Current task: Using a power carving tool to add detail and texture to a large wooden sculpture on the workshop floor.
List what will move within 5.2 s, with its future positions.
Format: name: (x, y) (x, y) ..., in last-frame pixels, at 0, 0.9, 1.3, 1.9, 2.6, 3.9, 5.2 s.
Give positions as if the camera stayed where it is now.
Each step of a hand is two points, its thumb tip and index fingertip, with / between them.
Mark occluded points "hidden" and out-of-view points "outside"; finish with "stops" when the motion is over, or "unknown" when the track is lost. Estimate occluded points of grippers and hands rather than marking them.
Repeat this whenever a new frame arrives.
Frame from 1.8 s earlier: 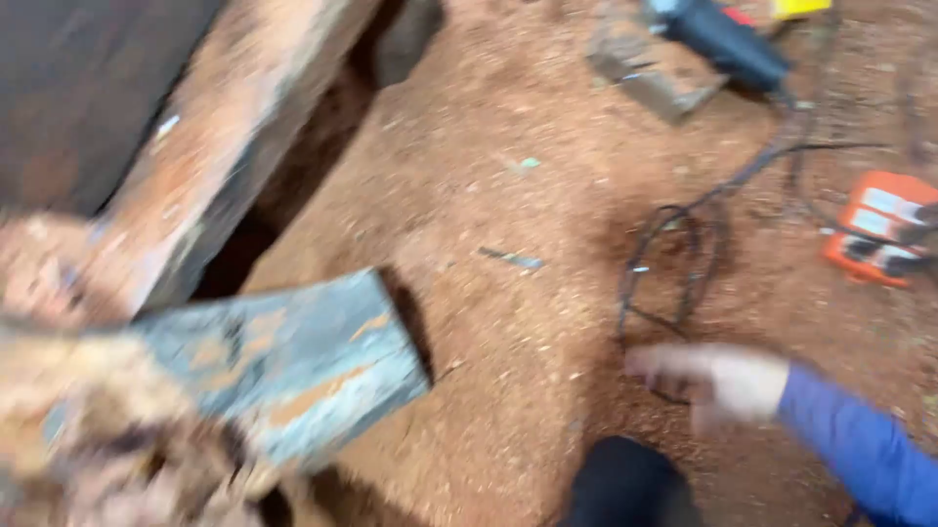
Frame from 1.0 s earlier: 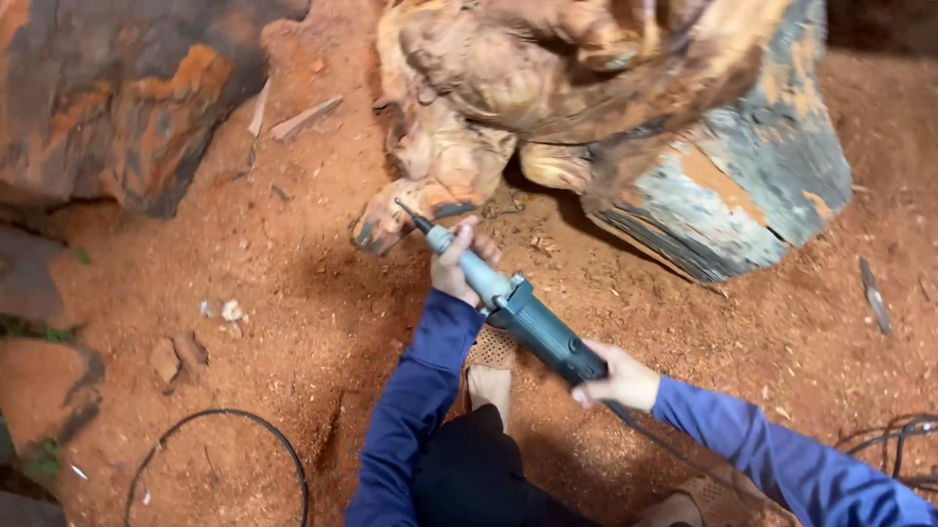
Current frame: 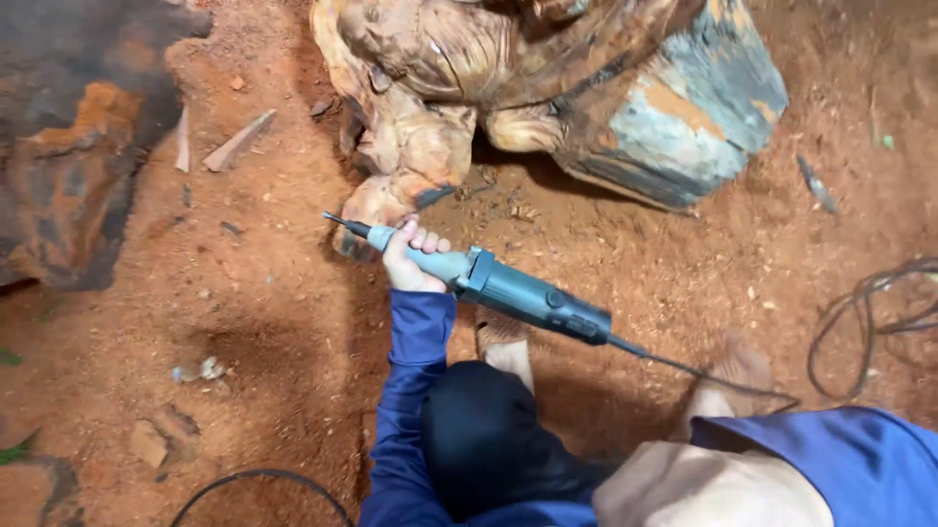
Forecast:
teal corded die grinder: (487, 280) (517, 216) (507, 189) (507, 195) (506, 197) (513, 204) (519, 215)
left hand: (411, 223)/(410, 226) (478, 155)/(464, 161) (472, 128)/(464, 137) (472, 137)/(471, 145) (472, 146)/(474, 150) (487, 146)/(486, 152) (493, 157)/(495, 160)

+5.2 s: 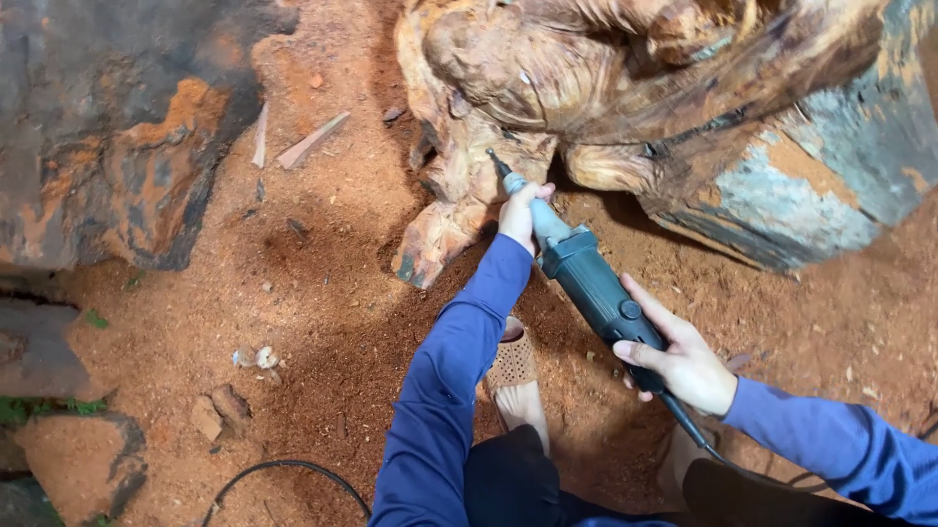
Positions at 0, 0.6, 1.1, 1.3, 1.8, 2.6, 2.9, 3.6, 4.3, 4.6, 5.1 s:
teal corded die grinder: (572, 258) (550, 278) (532, 274) (530, 277) (532, 279) (531, 269) (540, 267) (530, 268) (543, 260) (546, 265) (607, 310)
left hand: (546, 188)/(546, 189) (535, 193)/(538, 195) (516, 201)/(523, 201) (511, 208)/(523, 203) (511, 211)/(521, 202) (515, 201)/(525, 199) (531, 197)/(533, 198) (519, 195)/(521, 199) (531, 191)/(536, 192) (534, 197)/(537, 196) (522, 273)/(501, 227)
right hand: (622, 350)/(625, 277) (587, 389)/(593, 299) (558, 370)/(569, 290) (557, 370)/(567, 290) (558, 372)/(568, 289) (558, 364)/(569, 285) (561, 364)/(577, 285) (564, 353)/(572, 282) (575, 356)/(583, 279) (577, 360)/(587, 282) (609, 430)/(592, 382)

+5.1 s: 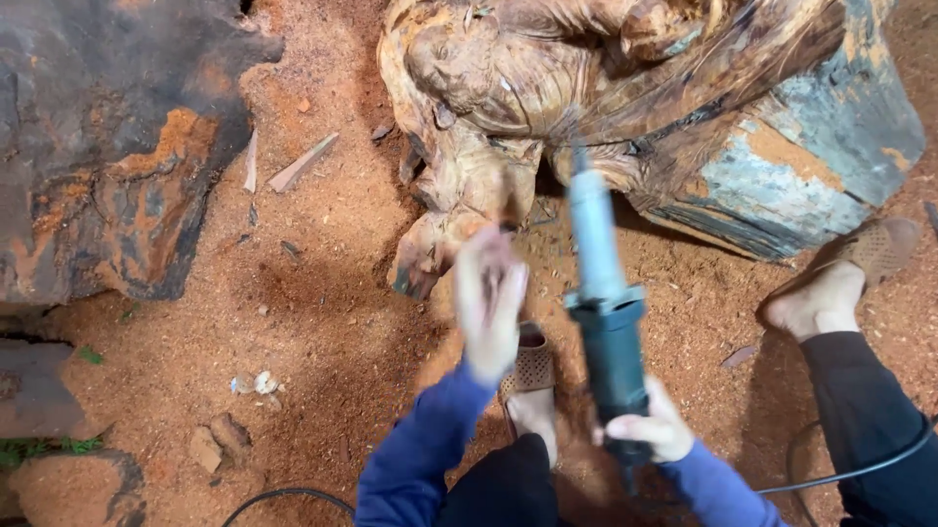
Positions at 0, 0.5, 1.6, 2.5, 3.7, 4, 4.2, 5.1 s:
teal corded die grinder: (605, 312) (695, 309) (566, 312) (525, 297) (518, 318) stops
left hand: (519, 273)/(498, 228) (470, 508)/(497, 513) (548, 220)/(561, 219) (504, 225)/(513, 225) (493, 252)/(496, 239) (496, 249)/(495, 240) (497, 251)/(501, 237) (501, 245)/(500, 231)
right hand: (612, 433)/(593, 385) (674, 431)/(647, 347) (588, 419)/(579, 353) (551, 390)/(559, 304) (554, 410)/(552, 324) (544, 409)/(546, 325) (554, 416)/(553, 327) (543, 414)/(552, 328)

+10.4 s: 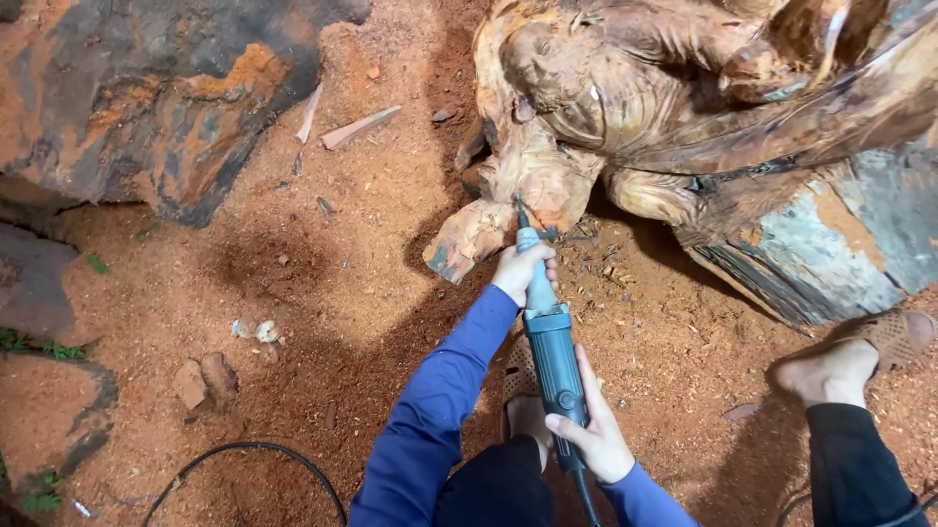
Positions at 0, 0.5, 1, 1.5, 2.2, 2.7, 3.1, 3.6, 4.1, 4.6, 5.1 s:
teal corded die grinder: (548, 328) (548, 330) (550, 338) (548, 331) (549, 329) (551, 326) (553, 333) (635, 351) (742, 272) (744, 226) (748, 225)
left hand: (549, 252)/(549, 250) (551, 256)/(551, 246) (557, 263)/(553, 260) (554, 257)/(549, 252) (556, 255)/(556, 254) (556, 252)/(554, 252) (555, 257)/(554, 255) (608, 248)/(612, 239) (736, 176)/(730, 177) (726, 144)/(728, 149) (736, 144)/(729, 149)
right hand: (549, 424)/(577, 346) (549, 426)/(579, 349) (545, 431)/(579, 357) (547, 425)/(577, 350) (545, 424)/(578, 349) (549, 422)/(579, 346) (562, 430)/(585, 350) (694, 502)/(689, 383) (774, 395)/(800, 307) (774, 330)/(793, 256) (771, 335)/(795, 261)

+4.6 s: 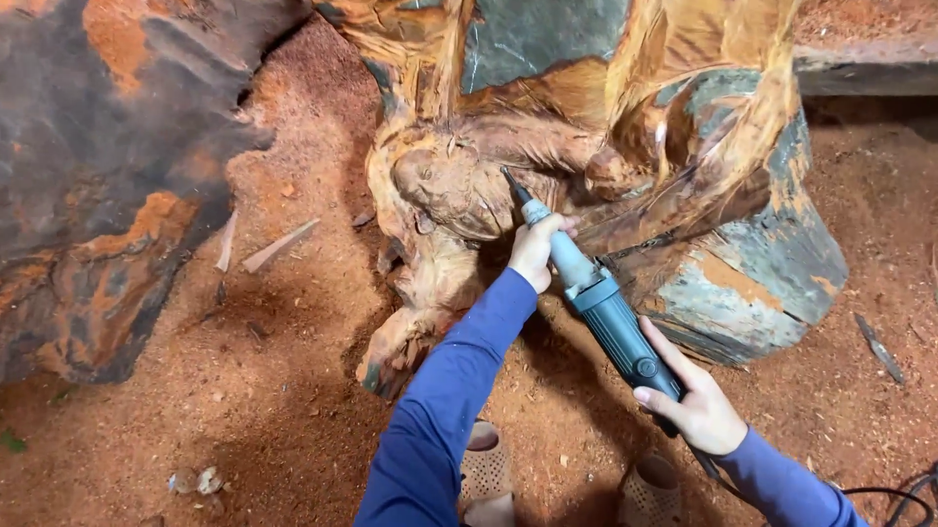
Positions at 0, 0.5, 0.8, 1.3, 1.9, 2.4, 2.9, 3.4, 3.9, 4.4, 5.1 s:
teal corded die grinder: (596, 297) (599, 296) (601, 299) (600, 296) (595, 312) (592, 315) (591, 319) (589, 319) (587, 331) (583, 337) (588, 339)
left hand: (565, 221)/(572, 221) (573, 220)/(573, 220) (576, 222)/(575, 225) (575, 218)/(570, 223) (574, 232)/(575, 233) (581, 236)/(568, 236) (581, 240)/(566, 242) (585, 238)/(568, 240) (583, 252)/(584, 252) (586, 256)/(578, 260) (593, 261)/(578, 263)
right hand: (639, 400)/(641, 322) (637, 406)/(645, 326) (639, 407)/(649, 327) (634, 406)/(648, 324) (626, 419)/(639, 343) (623, 418)/(638, 344) (623, 424)/(637, 348) (615, 425)/(635, 350) (609, 445)/(631, 363) (606, 445)/(629, 369) (613, 450)/(635, 372)

